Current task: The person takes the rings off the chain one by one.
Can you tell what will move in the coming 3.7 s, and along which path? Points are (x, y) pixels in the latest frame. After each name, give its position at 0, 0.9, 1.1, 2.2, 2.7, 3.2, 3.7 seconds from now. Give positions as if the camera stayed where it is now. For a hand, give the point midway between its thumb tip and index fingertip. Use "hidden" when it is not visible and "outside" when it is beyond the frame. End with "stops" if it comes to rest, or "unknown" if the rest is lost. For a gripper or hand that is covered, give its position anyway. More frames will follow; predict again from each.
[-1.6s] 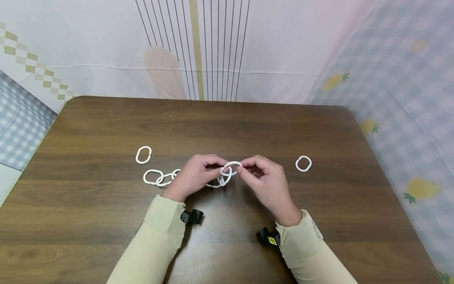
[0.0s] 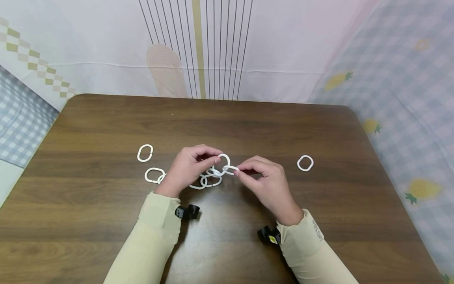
white plastic ring: (231, 170) (229, 170) (230, 170) (250, 163) (259, 162) (268, 159) (277, 157)
right hand: (236, 172) (235, 174) (236, 173) (257, 159) (266, 157) (275, 155) (284, 153)

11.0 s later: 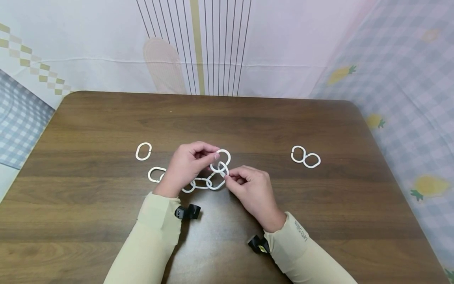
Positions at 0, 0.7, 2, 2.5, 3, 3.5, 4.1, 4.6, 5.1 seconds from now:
white plastic ring chain: (199, 184) (197, 184) (193, 180) (191, 180) stops
white plastic ring: (221, 161) (216, 161) (214, 161) (204, 156) (186, 150) (171, 152) (159, 152) stops
left hand: (221, 154) (217, 153) (214, 153) (205, 149) (187, 144) (172, 146) (159, 146) (153, 149) (153, 151)

